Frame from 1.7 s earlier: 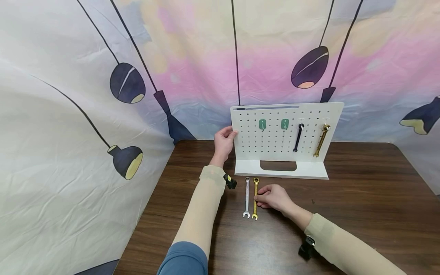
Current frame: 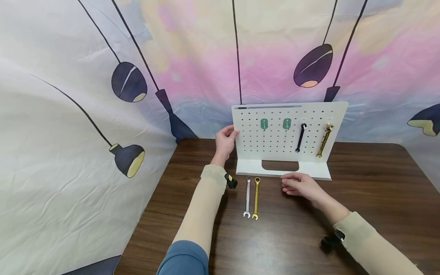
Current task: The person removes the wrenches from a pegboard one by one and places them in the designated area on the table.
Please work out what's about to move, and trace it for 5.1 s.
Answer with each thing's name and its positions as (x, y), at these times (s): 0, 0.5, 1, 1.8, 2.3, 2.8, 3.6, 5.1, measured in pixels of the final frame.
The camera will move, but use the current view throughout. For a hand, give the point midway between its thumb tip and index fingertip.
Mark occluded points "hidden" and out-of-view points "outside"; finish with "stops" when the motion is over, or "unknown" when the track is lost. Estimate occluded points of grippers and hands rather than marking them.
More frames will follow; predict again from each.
right hand: (277, 181) (285, 174) (291, 164) (301, 139) (299, 135) (299, 135) (297, 136) (295, 143)

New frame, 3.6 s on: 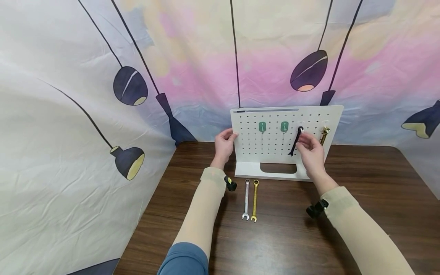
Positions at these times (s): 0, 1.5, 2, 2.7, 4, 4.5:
purple combination wrench: (296, 141) (299, 144) (301, 147) (302, 150) stops
right hand: (295, 138) (293, 145) (296, 147) stops

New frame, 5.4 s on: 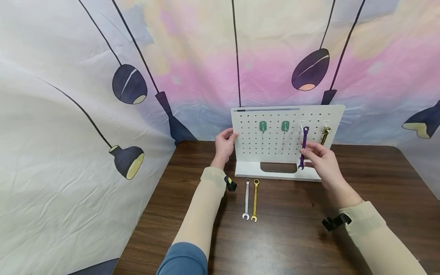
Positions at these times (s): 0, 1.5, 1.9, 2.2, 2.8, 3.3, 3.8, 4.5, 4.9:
purple combination wrench: (304, 148) (276, 182) (271, 189) (269, 193) (267, 197) (266, 199) stops
right hand: (297, 148) (269, 183) (265, 189) (262, 193) (260, 197) (260, 199) stops

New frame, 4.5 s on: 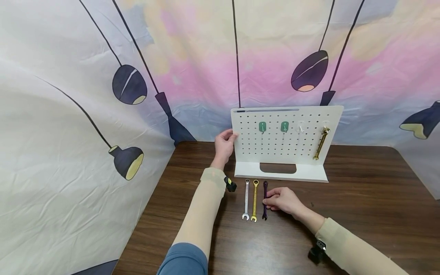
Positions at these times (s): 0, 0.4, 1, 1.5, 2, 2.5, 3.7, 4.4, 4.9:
right hand: (259, 201) (260, 202) (260, 203) (260, 203) (261, 199) (271, 187) (321, 153) (319, 144) (317, 145)

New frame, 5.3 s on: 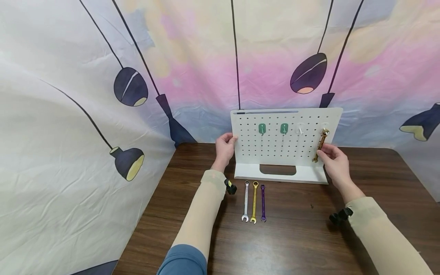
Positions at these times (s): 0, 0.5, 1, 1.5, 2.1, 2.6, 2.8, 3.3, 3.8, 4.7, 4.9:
larger gold combination wrench: (320, 145) (321, 147) (322, 152) (323, 156) (325, 156) (324, 155) (322, 157) (303, 178) (282, 197) (274, 203) (274, 204)
right hand: (315, 148) (315, 149) (316, 154) (317, 158) (319, 157) (318, 156) (316, 158) (297, 177) (276, 196) (267, 204) (267, 204)

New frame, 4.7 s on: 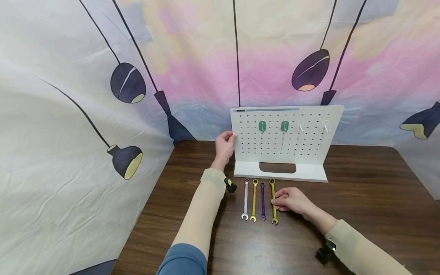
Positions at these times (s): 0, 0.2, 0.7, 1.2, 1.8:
left hand: (232, 134) (232, 134) (232, 134) (227, 134) (206, 171)
right hand: (267, 202) (267, 202) (268, 204) (279, 190) (326, 173)

